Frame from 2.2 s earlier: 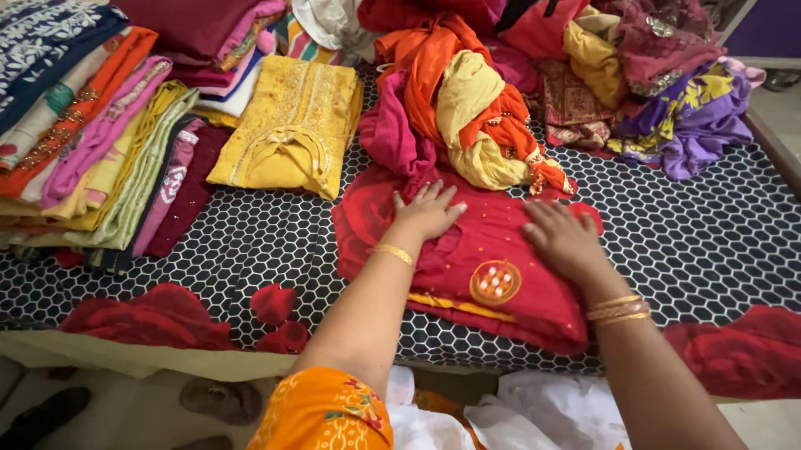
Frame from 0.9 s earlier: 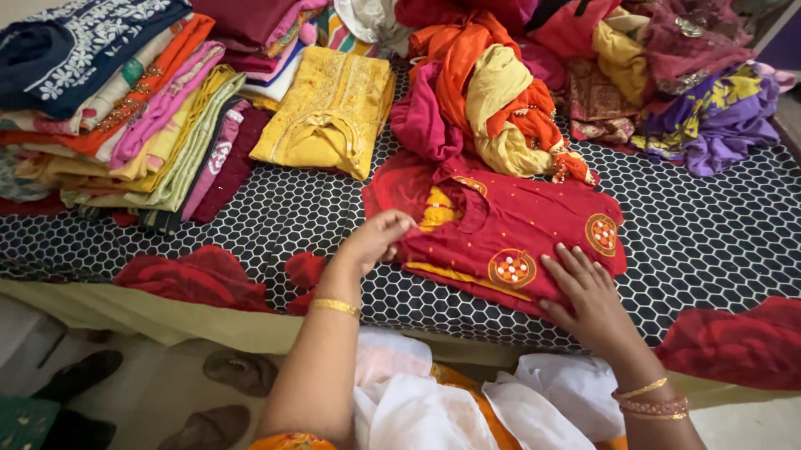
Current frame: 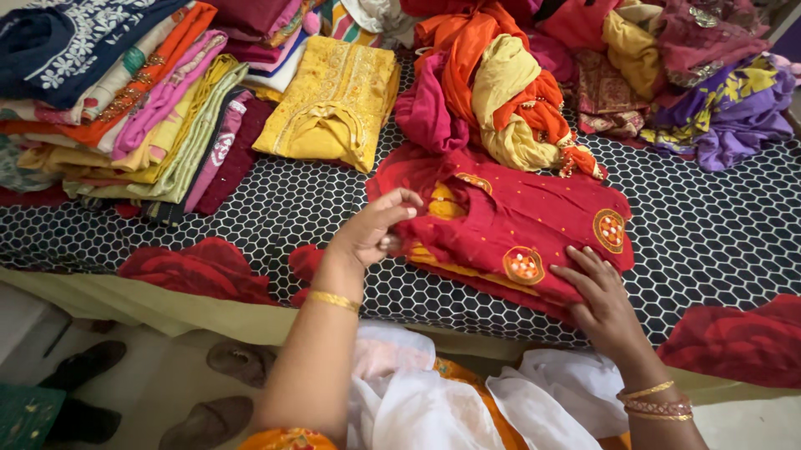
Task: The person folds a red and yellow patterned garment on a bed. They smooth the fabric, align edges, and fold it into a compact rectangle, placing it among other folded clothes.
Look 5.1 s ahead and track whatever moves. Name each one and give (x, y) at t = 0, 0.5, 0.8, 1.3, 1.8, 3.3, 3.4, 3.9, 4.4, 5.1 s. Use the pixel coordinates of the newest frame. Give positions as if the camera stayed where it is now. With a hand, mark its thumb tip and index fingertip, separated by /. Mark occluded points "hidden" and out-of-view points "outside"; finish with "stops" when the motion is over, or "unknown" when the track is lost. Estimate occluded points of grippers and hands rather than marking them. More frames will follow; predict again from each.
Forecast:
left hand: (411, 211)/(415, 206) (421, 217)/(419, 223) (434, 260)/(433, 207) (391, 248)/(408, 207) (400, 251)/(397, 220) (520, 277)/(525, 278) (520, 277)/(524, 277) (524, 283)/(529, 285) (528, 293)/(530, 297) (513, 275)/(513, 277)
right hand: (576, 306)/(557, 267) (605, 283)/(584, 256) (603, 282)/(583, 256) (570, 303)/(561, 281) (620, 256)/(627, 250) (563, 291)/(566, 285) (563, 285)/(564, 280) (555, 183)/(558, 171) (554, 160)/(561, 158) (540, 182)/(545, 179)

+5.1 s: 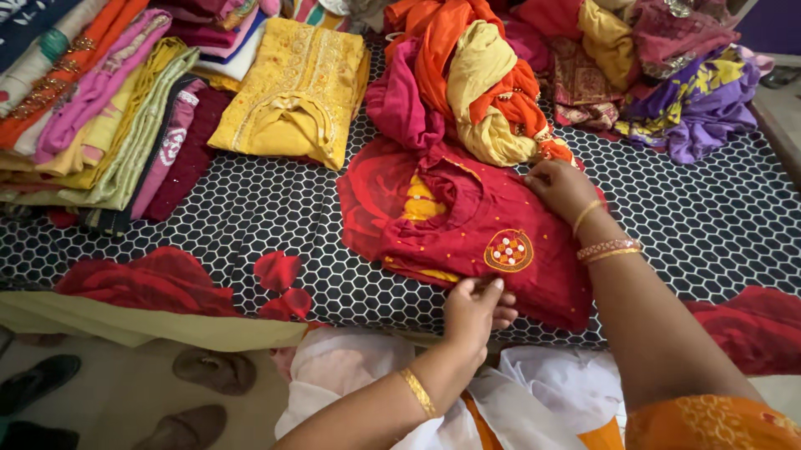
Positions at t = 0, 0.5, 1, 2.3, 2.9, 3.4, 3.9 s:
red and yellow embroidered garment: (491, 235) (502, 234) (502, 234) (504, 233) (506, 235) (511, 238) (508, 242)
left hand: (498, 281)/(497, 283) (509, 287)/(508, 295) (564, 317)/(570, 323) (574, 329)/(574, 332) (563, 325)/(560, 325) (587, 337)/(591, 336) (533, 298)/(527, 252)
right hand: (524, 181)/(528, 177) (539, 170)/(540, 165) (603, 208)/(604, 203) (623, 186)/(623, 187) (618, 247)/(616, 243) (610, 333)/(606, 321) (545, 243)/(557, 204)

